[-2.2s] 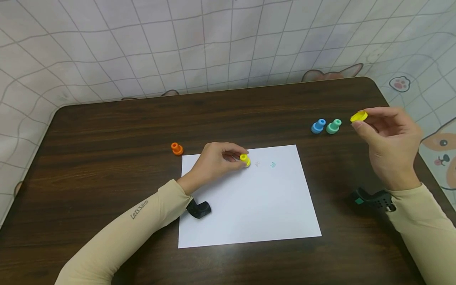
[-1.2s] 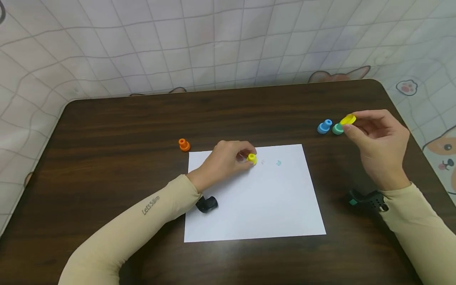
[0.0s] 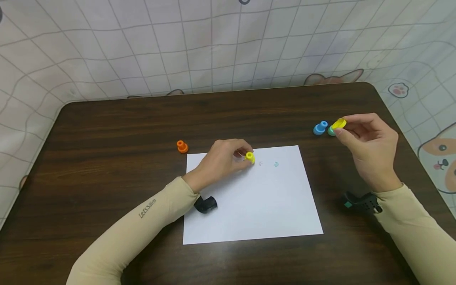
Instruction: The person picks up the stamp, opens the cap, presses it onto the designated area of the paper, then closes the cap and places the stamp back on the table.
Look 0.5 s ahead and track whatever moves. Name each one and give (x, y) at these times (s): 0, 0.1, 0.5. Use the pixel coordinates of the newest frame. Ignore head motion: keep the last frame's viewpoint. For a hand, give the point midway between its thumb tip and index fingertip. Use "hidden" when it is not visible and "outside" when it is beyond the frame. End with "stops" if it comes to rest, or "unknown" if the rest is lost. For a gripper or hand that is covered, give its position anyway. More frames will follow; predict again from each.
yellow stamp cap: (338, 124) (337, 125) (325, 127)
right hand: (334, 126) (332, 127) (321, 129)

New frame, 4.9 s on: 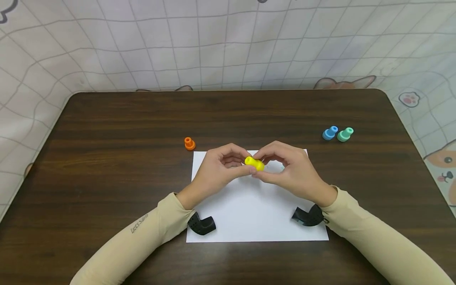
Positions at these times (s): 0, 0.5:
yellow stamp: (253, 163) (261, 158)
left hand: (251, 163) (243, 158)

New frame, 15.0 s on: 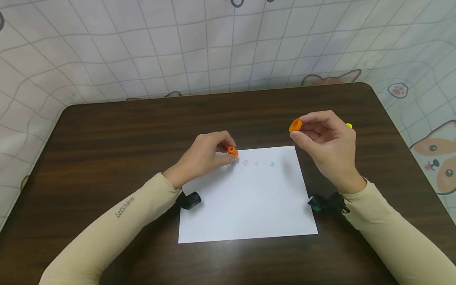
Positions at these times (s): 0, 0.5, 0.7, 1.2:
orange stamp: (233, 152) (225, 140) (225, 142) (227, 145)
orange stamp cap: (296, 126) (287, 132) (281, 137) (263, 145)
left hand: (233, 153) (223, 142) (223, 144) (224, 146)
right hand: (294, 129) (284, 136) (281, 140) (263, 149)

